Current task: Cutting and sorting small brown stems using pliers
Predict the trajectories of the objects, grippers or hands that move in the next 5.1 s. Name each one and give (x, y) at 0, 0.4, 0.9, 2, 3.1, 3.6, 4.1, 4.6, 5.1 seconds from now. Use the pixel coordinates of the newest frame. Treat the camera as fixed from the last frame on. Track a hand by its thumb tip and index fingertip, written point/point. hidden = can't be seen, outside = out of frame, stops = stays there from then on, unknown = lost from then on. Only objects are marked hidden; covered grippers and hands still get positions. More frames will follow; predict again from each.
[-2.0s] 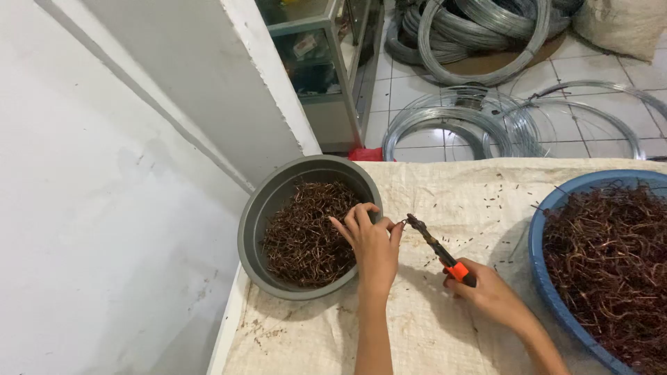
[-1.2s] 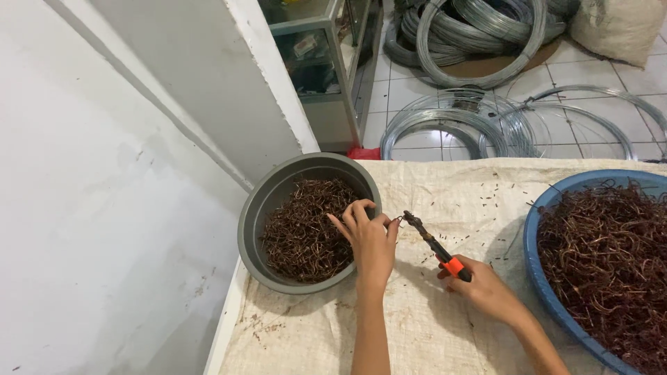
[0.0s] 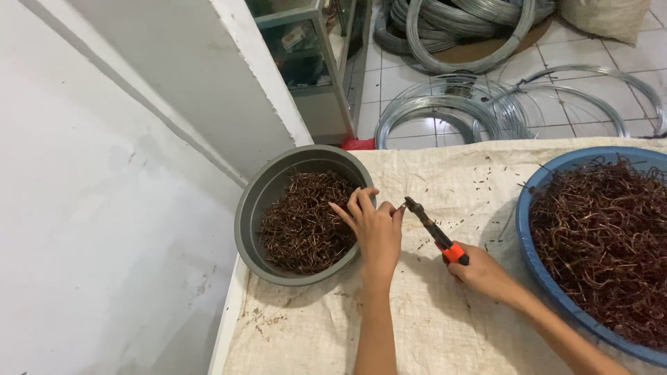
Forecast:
black and orange cutting pliers: (443, 243) (464, 256) (464, 256) (462, 258) (456, 267) (453, 270) (459, 270) (451, 252) (454, 256)
small brown stem: (403, 206) (428, 214) (432, 211) (426, 213) (430, 221) (428, 227) (433, 228) (434, 216) (454, 219)
left hand: (403, 208)/(394, 218) (428, 221)/(413, 218) (433, 226)/(424, 219) (418, 215)/(412, 218) (417, 217)/(412, 219) (414, 225)/(412, 230) (420, 223)/(417, 225) (427, 217)/(420, 220) (450, 222)/(442, 226)
right hand: (450, 269)/(451, 268) (458, 283)/(467, 289) (466, 289)/(448, 286) (464, 293)/(458, 290) (443, 283)/(452, 297) (441, 288)/(452, 300) (442, 292)/(455, 298) (448, 274)/(440, 270) (473, 273)/(468, 263)

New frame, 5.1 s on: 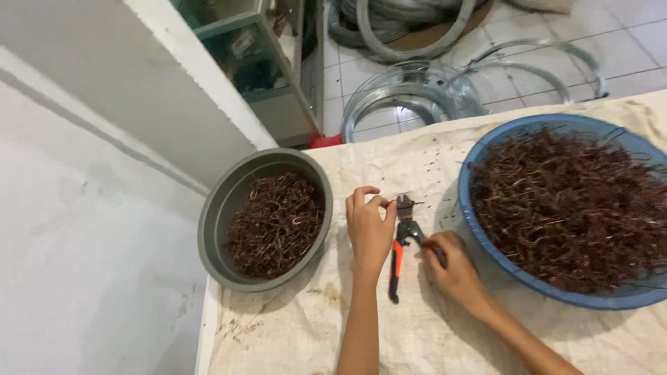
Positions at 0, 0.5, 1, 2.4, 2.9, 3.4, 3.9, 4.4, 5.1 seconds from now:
left hand: (395, 205)/(389, 211) (434, 194)/(419, 175) (307, 230)/(294, 222) (269, 231)/(266, 237) (249, 222)/(250, 229) (264, 221)/(261, 227) (272, 221)/(268, 221) (259, 218)/(258, 220) (265, 219)/(262, 222)
right hand: (427, 250)/(422, 242) (423, 250)/(417, 243) (360, 234)/(351, 221) (291, 215)/(292, 209) (281, 204)/(283, 193) (282, 206)/(283, 209) (285, 198)/(283, 203) (280, 212)/(284, 216) (283, 213)/(285, 215)

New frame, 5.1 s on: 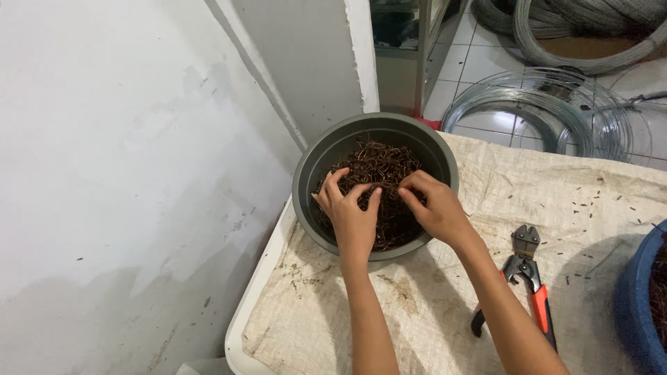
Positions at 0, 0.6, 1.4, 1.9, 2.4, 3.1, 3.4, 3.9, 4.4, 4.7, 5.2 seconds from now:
small branched brown stem: hidden hidden hidden hidden hidden (401, 184) (400, 183) (398, 184) (399, 183) (436, 197) (519, 243)
left hand: (379, 188)/(372, 190) (378, 182)/(379, 188) (386, 184)/(387, 188) (395, 193)/(386, 189) (385, 192)/(379, 191) (364, 196)/(371, 201) (372, 198)/(375, 201) (357, 188)/(363, 199) (374, 190)/(371, 195) (413, 197)/(405, 194) (512, 241)/(504, 224)
right hand: (400, 190)/(398, 193) (400, 187)/(391, 193) (408, 188)/(393, 189) (416, 187)/(401, 182) (412, 191)/(402, 184) (418, 185)/(408, 177) (418, 184)/(408, 177) (415, 185)/(407, 178) (413, 188)/(404, 181) (457, 196)/(445, 192) (539, 239)/(540, 225)

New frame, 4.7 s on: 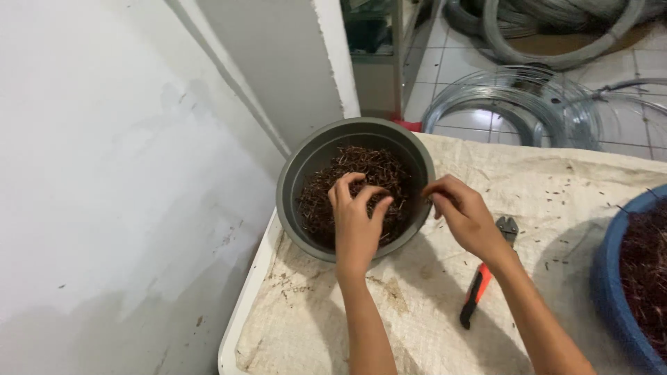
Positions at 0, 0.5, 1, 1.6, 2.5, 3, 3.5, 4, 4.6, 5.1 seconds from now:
black and orange cutting pliers: (500, 264) (500, 264) (500, 264) (500, 264) (489, 256) (500, 252) (510, 263) (512, 256) (507, 257) (513, 253)
small branched brown stem: (414, 196) (496, 234) (513, 239) (482, 219) (485, 218) (480, 218) (466, 204) stops
left hand: (390, 197)/(383, 195) (487, 233)/(479, 217) (507, 247)/(501, 236) (467, 224)/(460, 224) (472, 220)/(463, 220) (469, 220)/(460, 219) (454, 210)/(444, 208) (450, 204)/(442, 205) stops
right hand: (433, 194)/(422, 190) (513, 229)/(513, 215) (529, 236)/(526, 224) (511, 249)/(522, 245) (471, 299)/(526, 264) (518, 262)/(533, 250) (520, 302)/(516, 280) (520, 290)/(516, 288) (503, 280)/(497, 276) (493, 280)/(500, 286)

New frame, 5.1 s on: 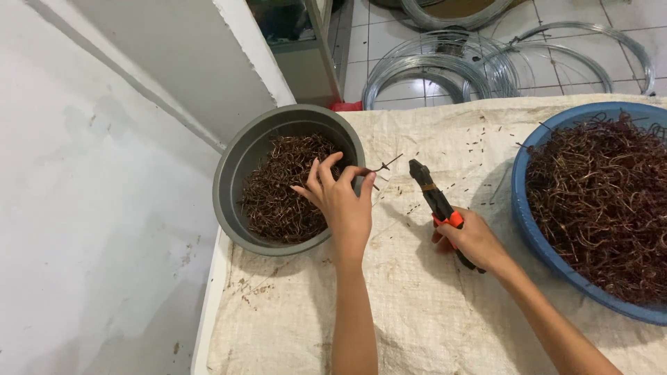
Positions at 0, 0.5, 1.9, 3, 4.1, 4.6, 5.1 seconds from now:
black and orange cutting pliers: (441, 206) (429, 212) (434, 210) (439, 208) (422, 215) (421, 215) (437, 214)
small branched brown stem: (385, 167) (389, 167) (402, 167) (409, 165) (375, 179) (376, 182) (397, 179)
left hand: (374, 174)/(367, 176) (378, 173)/(372, 177) (401, 181)/(393, 185) (409, 177)/(403, 180) (369, 183)/(370, 178) (370, 183)/(371, 181) (394, 182)/(395, 184)
right hand: (428, 235)/(436, 239) (428, 236)/(431, 235) (433, 235)/(433, 227) (435, 235)/(434, 234) (431, 245)/(420, 233) (432, 249)/(423, 245) (442, 245)/(441, 246)

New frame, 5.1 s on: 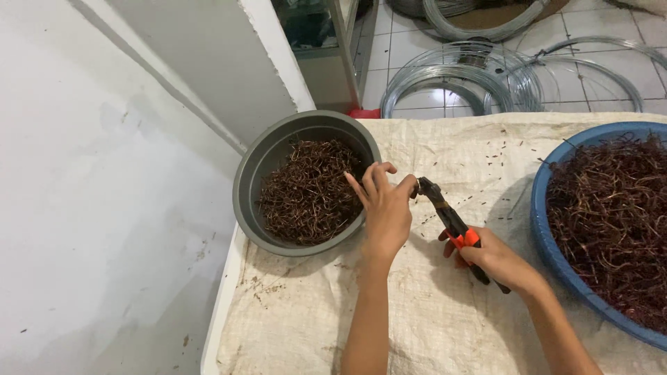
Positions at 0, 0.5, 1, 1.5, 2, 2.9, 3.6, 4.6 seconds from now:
left hand: (411, 191)/(412, 193) (400, 189)/(398, 194) (409, 195)/(406, 199) (412, 191)/(407, 192) (414, 182)/(413, 189) (423, 183)/(417, 193) (424, 185)/(418, 186) (419, 183)/(413, 189)
right hand: (456, 256)/(455, 257) (454, 257)/(445, 255) (452, 253)/(445, 247) (452, 251)/(446, 248) (452, 255)/(448, 251) (460, 254)/(456, 254) stops

